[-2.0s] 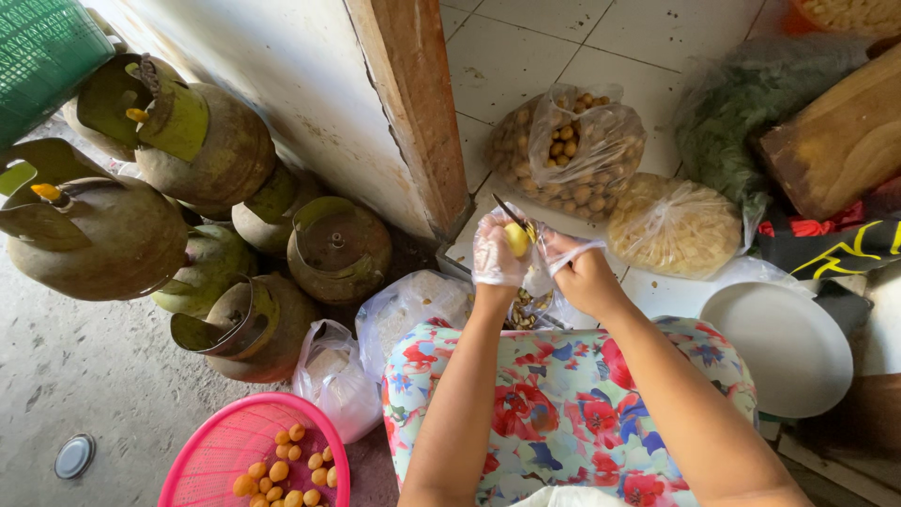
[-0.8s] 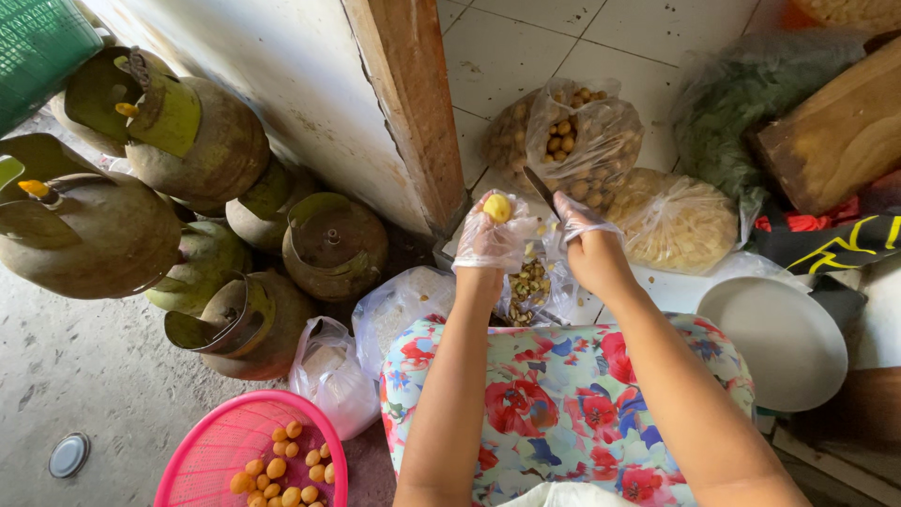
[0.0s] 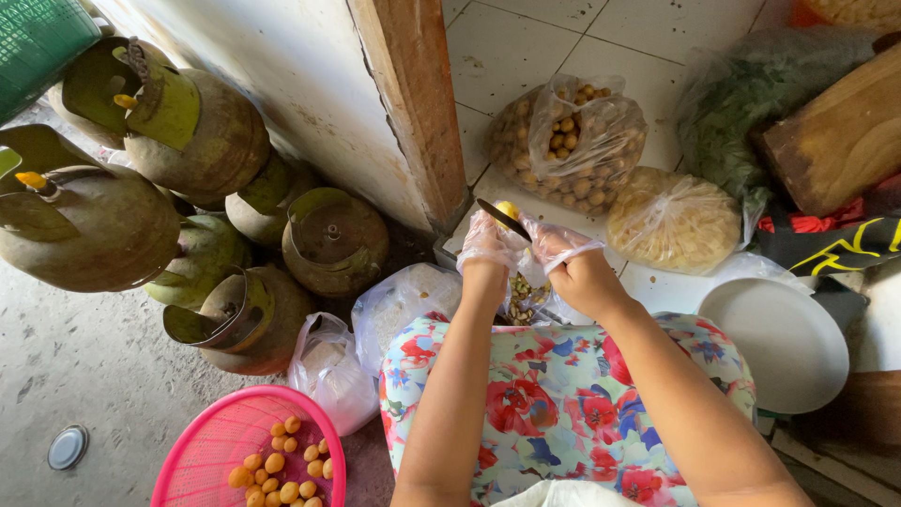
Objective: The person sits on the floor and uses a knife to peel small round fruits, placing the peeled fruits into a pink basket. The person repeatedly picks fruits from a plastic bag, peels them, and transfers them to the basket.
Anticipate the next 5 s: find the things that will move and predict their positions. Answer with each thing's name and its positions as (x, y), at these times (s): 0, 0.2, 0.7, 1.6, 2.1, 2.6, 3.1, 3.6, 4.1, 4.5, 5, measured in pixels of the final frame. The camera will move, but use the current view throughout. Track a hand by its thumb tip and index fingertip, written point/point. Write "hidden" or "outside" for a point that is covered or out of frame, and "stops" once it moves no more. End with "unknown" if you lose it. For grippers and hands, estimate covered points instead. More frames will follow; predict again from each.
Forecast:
small dark-bladed knife: (521, 231) (518, 233) (526, 221) (535, 219) (538, 219) (563, 225) (595, 233) (662, 207) (664, 218) stops
small round yellow fruit: (505, 214) (506, 217) (517, 221) (477, 226) (269, 417) hidden hidden hidden hidden hidden hidden
left hand: (491, 218)/(501, 222) (495, 218)/(506, 222) (525, 231)/(513, 215) (453, 219)/(470, 215) (268, 421)/(268, 421) (276, 392)/(265, 379) (453, 236)/(441, 216) (563, 174)/(560, 175) (537, 177)/(534, 178) (544, 187)/(545, 182) (543, 180)/(544, 178)
right hand: (547, 255)/(529, 225) (544, 255)/(523, 226) (545, 246)/(532, 219) (561, 232)/(560, 216) (552, 242)/(546, 232) (564, 230)/(561, 217) (612, 249)/(604, 229) (673, 225)/(670, 212) (675, 235)/(668, 216) stops

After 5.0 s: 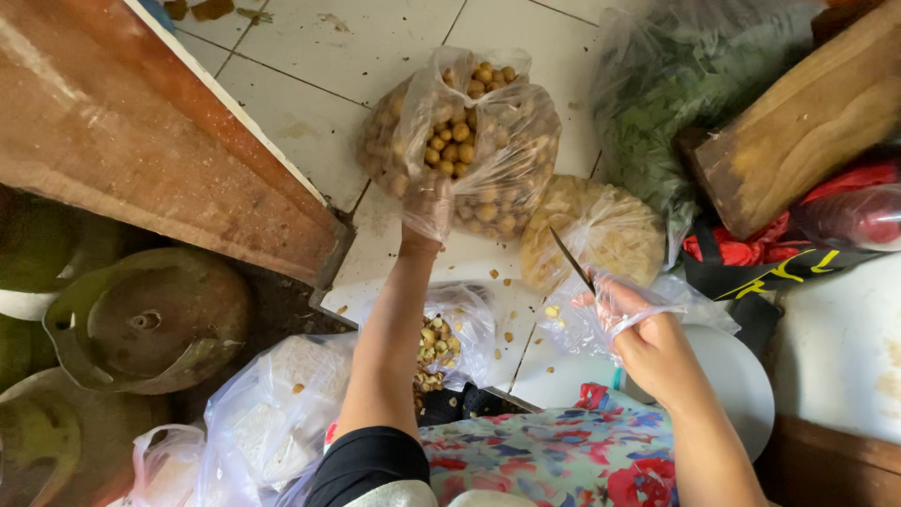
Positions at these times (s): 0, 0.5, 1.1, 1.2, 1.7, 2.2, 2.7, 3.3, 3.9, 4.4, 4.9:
small dark-bladed knife: (586, 279) (582, 279) (571, 277) (569, 271) (490, 276) (383, 404) (363, 416) (390, 344) (384, 365) (409, 349) (393, 371)
small round yellow fruit: hidden hidden (451, 174) (448, 163) (370, 195) (370, 340) (373, 325) (407, 326) (388, 310) (410, 290) (405, 288)
left hand: (444, 188)/(445, 186) (451, 186)/(439, 185) (459, 190)/(452, 182) (455, 181)/(453, 179) (333, 197)/(366, 182) (345, 340)/(362, 324) (349, 321)/(368, 317) (399, 318)/(392, 308) (392, 312)/(377, 298) (374, 276)/(400, 278) (377, 280)/(395, 273)
right hand: (601, 308)/(591, 278) (595, 309)/(583, 278) (588, 307)/(575, 274) (582, 303)/(569, 269) (504, 308)/(501, 274) (419, 430)/(403, 414) (404, 437)/(372, 406) (429, 387)/(403, 345) (424, 391)/(399, 358) (432, 381)/(419, 355) (424, 396)/(406, 363)

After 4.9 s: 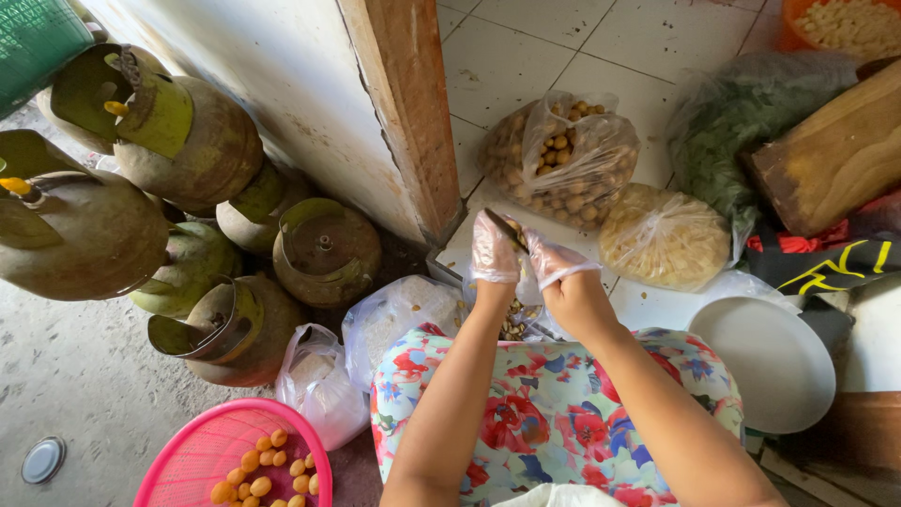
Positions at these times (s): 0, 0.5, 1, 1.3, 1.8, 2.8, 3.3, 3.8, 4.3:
small dark-bladed knife: (520, 244) (523, 246) (514, 242) (526, 219) (518, 245) (532, 228) (535, 220) (517, 225) (522, 234)
small round yellow fruit: (511, 230) (514, 232) (512, 230) (525, 242) (511, 229) (526, 236) (526, 230) (514, 237) (510, 233)
left hand: (492, 220)/(505, 219) (506, 226)/(507, 226) (513, 237)/(511, 227) (512, 236)/(515, 230) (511, 235)/(505, 220) (518, 239)/(517, 223) (525, 230)/(530, 226) (511, 232)/(506, 227) (503, 225)/(506, 223)

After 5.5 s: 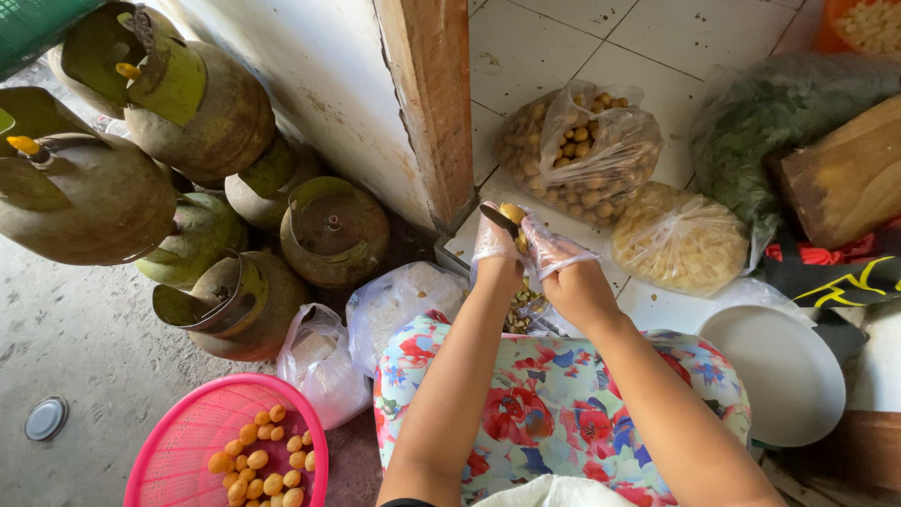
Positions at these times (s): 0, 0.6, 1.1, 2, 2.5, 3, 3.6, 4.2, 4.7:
small dark-bladed knife: (517, 231) (515, 233) (528, 231) (522, 232) (534, 227) (540, 220) (527, 232) (542, 227) (549, 221)
small round yellow fruit: (511, 215) (508, 221) (519, 221) (516, 220) (522, 225) (528, 224) (520, 217) (531, 228) (540, 232)
left hand: (492, 203)/(522, 212) (494, 204)/(510, 219) (511, 207)/(521, 214) (499, 205)/(511, 215) (514, 210)/(520, 208) (513, 203)/(519, 198) (504, 203)/(527, 218) (536, 224)/(530, 212) (529, 227)/(530, 208)
right hand: (544, 257)/(525, 222) (540, 256)/(524, 224) (555, 262)/(539, 241) (547, 263)/(533, 225) (559, 258)/(543, 236) (561, 252)/(548, 223) (553, 262)/(539, 238) (558, 254)/(547, 236) (564, 248)/(554, 227)

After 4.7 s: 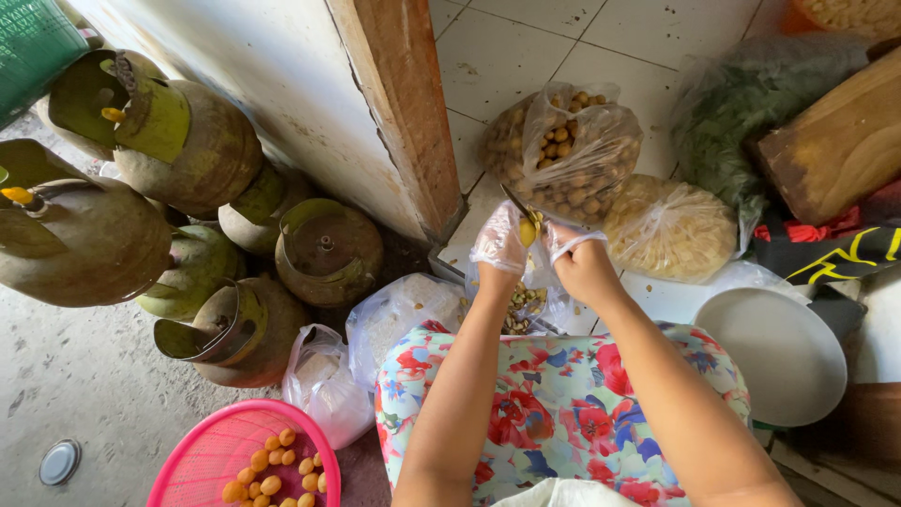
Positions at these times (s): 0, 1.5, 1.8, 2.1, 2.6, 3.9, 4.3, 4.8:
small dark-bladed knife: (532, 220) (523, 217) (523, 219) (522, 220) (545, 197) (525, 226) stops
small round yellow fruit: (527, 231) (517, 202) (517, 205) (515, 207) (536, 217) (511, 218) (519, 209) (512, 209)
left hand: (516, 227)/(514, 208) (511, 207)/(519, 198) (510, 208)/(518, 205) (511, 207)/(517, 207) (529, 219)/(531, 204) (498, 209)/(510, 205) (517, 213)/(519, 198) (519, 222)/(517, 203)
right hand: (550, 245)/(538, 225) (544, 244)/(537, 218) (541, 245)/(533, 220) (540, 245)/(533, 225) (555, 222)/(557, 225) (544, 251)/(542, 248) (549, 244)/(541, 211) (541, 246)/(529, 215)

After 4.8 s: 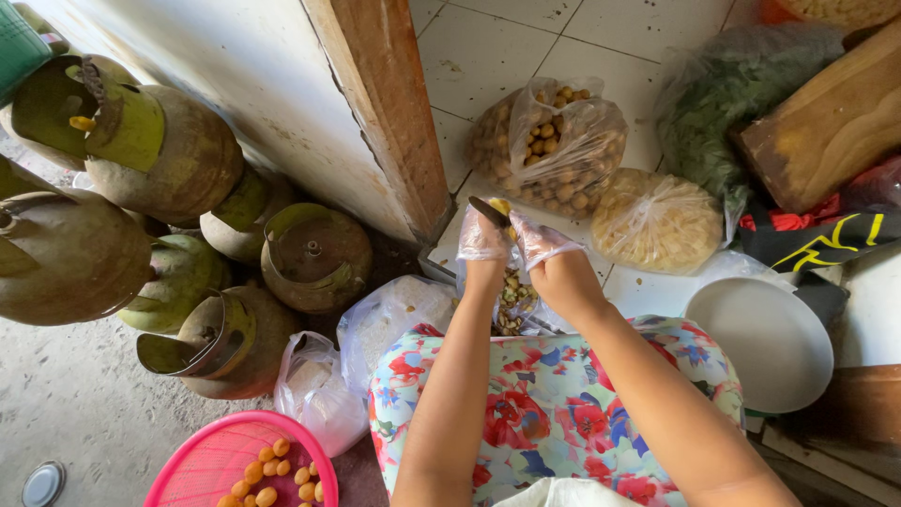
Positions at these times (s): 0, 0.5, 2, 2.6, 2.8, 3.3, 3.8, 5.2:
small dark-bladed knife: (508, 224) (523, 205) (536, 210) (515, 221) (509, 224) (500, 229) (511, 228) (515, 233)
small round yellow fruit: (497, 210) (520, 224) (514, 204) (508, 208) (500, 208) (496, 213) (500, 218) (503, 224)
left hand: (505, 223)/(502, 204) (517, 229)/(512, 210) (508, 205)/(532, 199) (519, 209)/(518, 212) (497, 207)/(512, 211) (483, 209)/(499, 214) stops
right hand: (527, 247)/(514, 216) (544, 236)/(529, 204) (544, 233)/(542, 246) (535, 246)/(526, 215) (530, 248)/(521, 217) (526, 255)/(509, 220) (530, 249)/(522, 231) (529, 259)/(526, 249)

